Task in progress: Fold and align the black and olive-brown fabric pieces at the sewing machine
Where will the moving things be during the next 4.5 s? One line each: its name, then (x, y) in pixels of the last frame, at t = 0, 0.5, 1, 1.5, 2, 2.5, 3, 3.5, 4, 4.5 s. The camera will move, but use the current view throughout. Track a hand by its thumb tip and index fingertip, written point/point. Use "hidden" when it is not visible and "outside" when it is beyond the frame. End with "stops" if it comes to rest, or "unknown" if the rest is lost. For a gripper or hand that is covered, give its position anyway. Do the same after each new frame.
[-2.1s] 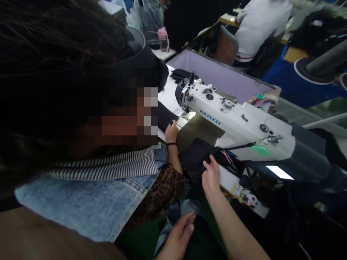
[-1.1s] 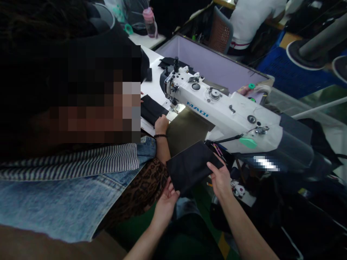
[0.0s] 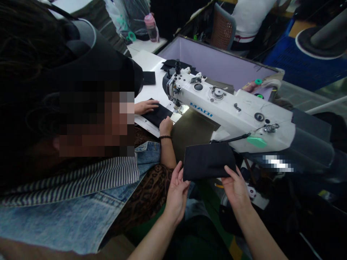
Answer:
black and olive-brown sewn fabric piece: (209, 161) (209, 161) (207, 161) (205, 163) (190, 165) (186, 159) (187, 156) (193, 152) (199, 144) (200, 147)
left hand: (190, 182)/(181, 162) (188, 179)/(180, 161) (185, 177)/(178, 160) (182, 171)/(179, 160) (176, 164)/(176, 156) (166, 158)/(169, 154) (172, 151)/(171, 147) (177, 146)/(177, 141) (180, 146)/(181, 140) (178, 146)/(182, 143)
right hand: (225, 165)/(228, 158) (225, 165)/(228, 158) (224, 167)/(227, 160) (220, 170)/(224, 163) (199, 159)/(204, 147) (179, 136)/(182, 139) (178, 137)/(181, 138) (186, 133)/(188, 128) (184, 146)/(182, 141) (184, 148)/(183, 140)

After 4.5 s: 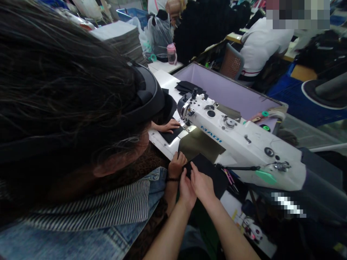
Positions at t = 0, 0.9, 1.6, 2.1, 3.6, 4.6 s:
black and olive-brown sewn fabric piece: (209, 175) (207, 180) (208, 182) (209, 185) (210, 178) (214, 185)
left hand: (186, 169)/(191, 166) (184, 174)/(189, 173) (183, 174)/(187, 170) (181, 176)/(187, 171) (195, 169)/(202, 166) (193, 171)/(197, 166)
right hand: (193, 172)/(192, 163) (190, 177)/(190, 166) (190, 179)/(190, 167) (191, 182)/(191, 170) (216, 168)/(218, 160) (229, 172)/(222, 172)

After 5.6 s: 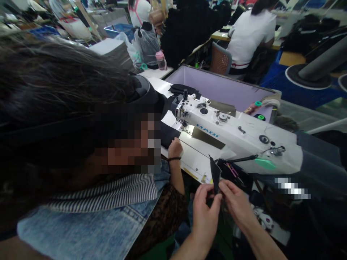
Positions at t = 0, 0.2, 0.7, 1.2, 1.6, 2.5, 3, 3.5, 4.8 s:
black and olive-brown sewn fabric piece: (215, 176) (217, 179) (207, 186) (199, 180) (211, 185) (204, 197) (211, 211) (217, 210) (225, 201)
left hand: (221, 195)/(219, 189) (217, 196)/(219, 192) (202, 190)/(206, 190) (201, 193)/(204, 194) (201, 199)/(203, 189) (192, 201)/(198, 188) (202, 197)/(201, 200) (215, 201)/(217, 202) (242, 220)/(234, 210)
right hand: (218, 183)/(217, 188) (219, 186)/(217, 193) (211, 191)/(212, 182) (205, 188)/(201, 180) (223, 189)/(219, 183) (212, 201)/(205, 189) (218, 204)/(210, 203) (218, 183)/(212, 189) (212, 175)/(212, 184)

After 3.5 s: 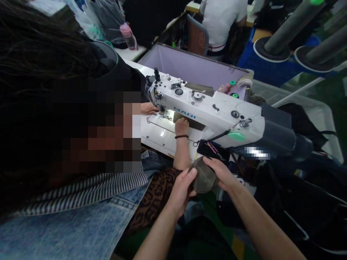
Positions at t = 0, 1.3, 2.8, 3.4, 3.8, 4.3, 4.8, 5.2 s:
black and olive-brown sewn fabric piece: (203, 178) (209, 170) (202, 173) (203, 173) (205, 177) (214, 180) (211, 181) (209, 182)
left hand: (201, 171)/(203, 172) (222, 179)/(216, 175) (215, 183)/(208, 176) (214, 173)/(211, 175) (193, 159)/(193, 171) (206, 170)/(202, 175) (200, 166)/(198, 169) (195, 163)/(194, 167)
right hand: (202, 157)/(198, 163) (197, 152)/(198, 160) (210, 171)/(208, 172) (222, 174)/(218, 168) (225, 177)/(224, 179) (231, 178)/(230, 180) (224, 182)/(224, 184) (222, 180)/(222, 184)

